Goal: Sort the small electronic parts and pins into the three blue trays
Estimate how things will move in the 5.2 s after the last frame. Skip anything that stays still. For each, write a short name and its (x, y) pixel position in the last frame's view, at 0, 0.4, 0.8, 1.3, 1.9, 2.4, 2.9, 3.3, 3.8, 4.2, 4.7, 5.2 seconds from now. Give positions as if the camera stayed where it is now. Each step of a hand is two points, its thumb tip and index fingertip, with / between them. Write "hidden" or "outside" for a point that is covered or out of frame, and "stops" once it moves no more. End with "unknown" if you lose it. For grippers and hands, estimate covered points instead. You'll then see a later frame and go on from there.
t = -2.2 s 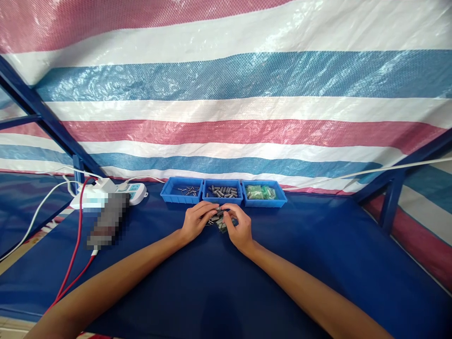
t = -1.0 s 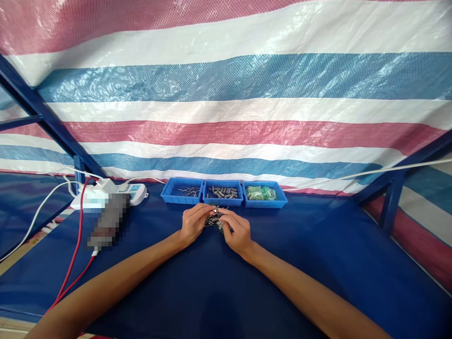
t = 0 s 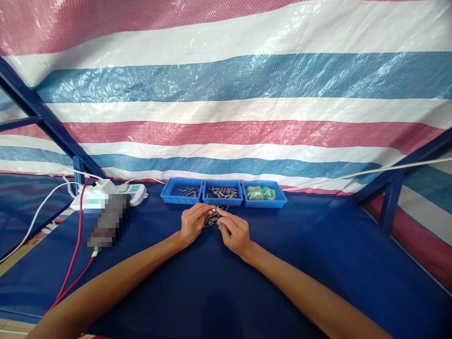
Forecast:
right hand: (224, 222)/(216, 223) (223, 223)/(215, 223) (223, 223)/(214, 222) (223, 222)/(213, 221) (222, 222)/(212, 219) (222, 222)/(212, 219) (222, 222)/(212, 220) (222, 222)/(212, 220) (222, 222)/(212, 220) (223, 221)/(213, 217) (226, 213)/(222, 210) (225, 215)/(222, 208)

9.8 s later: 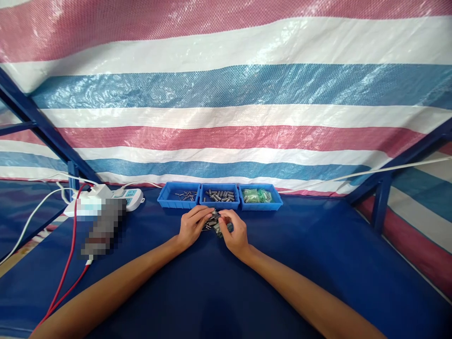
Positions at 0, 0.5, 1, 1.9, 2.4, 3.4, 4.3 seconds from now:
small metal electronic component: (217, 213) (214, 213) (214, 213) (212, 192) stops
right hand: (222, 219)/(219, 212) (219, 220)/(214, 212) (219, 217)/(216, 213) (214, 191)/(214, 192) stops

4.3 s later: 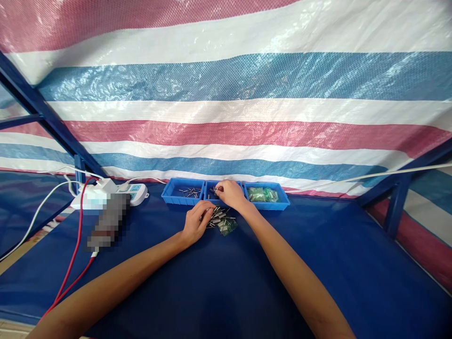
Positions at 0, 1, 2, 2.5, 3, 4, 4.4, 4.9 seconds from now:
small green circuit board with connector: hidden hidden hidden hidden hidden (221, 225) (221, 223) (223, 216)
left hand: (211, 210)/(216, 208) (211, 210)/(216, 208) (211, 210)/(216, 208) (215, 212)/(215, 211) (215, 214)/(212, 220) (214, 212)/(213, 213) (214, 212)/(213, 213) (218, 214)/(220, 216)
right hand: (217, 191)/(215, 191) (217, 191)/(215, 191) (217, 191)/(215, 191) (216, 186)/(217, 189) (220, 177)/(219, 181) (220, 228)/(227, 222) (219, 224)/(226, 228) (228, 215)/(225, 215)

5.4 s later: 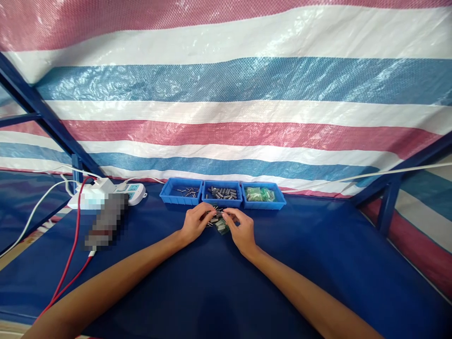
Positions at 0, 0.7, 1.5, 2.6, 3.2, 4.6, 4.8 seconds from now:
right hand: (226, 214)/(223, 212) (222, 216)/(222, 222) (227, 215)/(222, 214) (229, 215)/(226, 210) stops

